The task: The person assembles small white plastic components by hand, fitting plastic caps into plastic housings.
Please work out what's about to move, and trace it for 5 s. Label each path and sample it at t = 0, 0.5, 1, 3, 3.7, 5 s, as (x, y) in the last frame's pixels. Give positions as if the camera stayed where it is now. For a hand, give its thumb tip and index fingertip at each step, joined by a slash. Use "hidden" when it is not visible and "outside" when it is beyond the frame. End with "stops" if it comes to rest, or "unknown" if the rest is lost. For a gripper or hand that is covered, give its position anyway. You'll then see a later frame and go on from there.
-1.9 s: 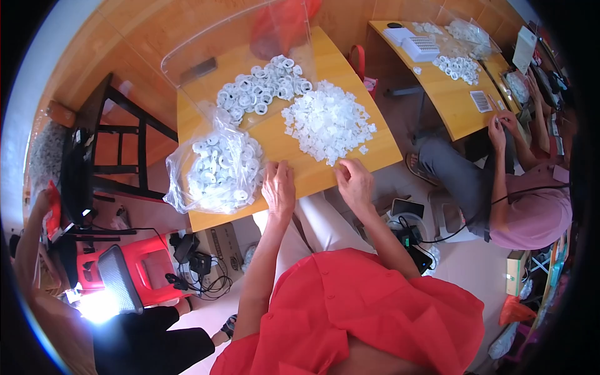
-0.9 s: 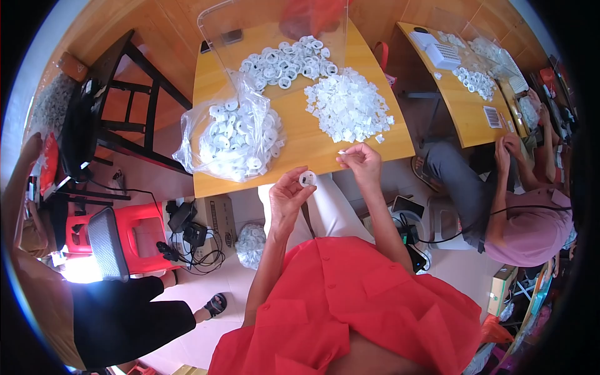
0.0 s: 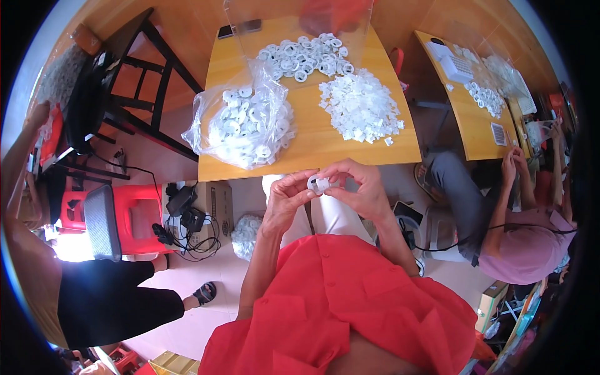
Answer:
left hand: (314, 193)/(314, 173) (314, 192)/(311, 177) (315, 185)/(317, 173) (314, 175)/(316, 170) (240, 117)/(239, 101) (302, 88)/(298, 76)
right hand: (328, 192)/(326, 175) (326, 191)/(320, 177) (327, 186)/(319, 174) (320, 177)/(324, 176) (327, 169)/(327, 165) (384, 150)/(386, 144)

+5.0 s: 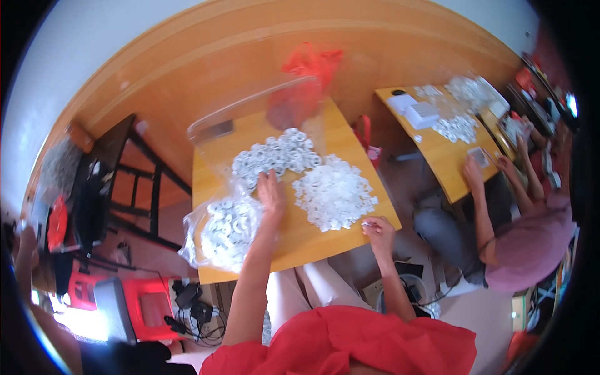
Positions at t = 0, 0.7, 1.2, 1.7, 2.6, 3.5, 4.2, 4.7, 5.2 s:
white round plastic housing: hidden (296, 232) (296, 276) (305, 283) (303, 277) (299, 271) (298, 278) (300, 274) (301, 274)
small translucent plastic cap: (365, 225) (340, 235) (313, 266) (312, 278) (310, 271) (310, 268) (299, 278) stops
left hand: (278, 184)/(272, 174) (293, 229)/(294, 225) (294, 274)/(294, 270) (304, 275)/(307, 276) (290, 275)/(302, 269) (297, 278)/(296, 263) (285, 276)/(289, 269) (289, 277)/(294, 268) (293, 278)/(294, 268)
right hand: (364, 226)/(365, 220) (343, 234)/(341, 231) (317, 265)/(316, 264) (314, 275)/(311, 276) (313, 276)/(309, 266) (312, 274)/(311, 262) (305, 281)/(301, 272) stops

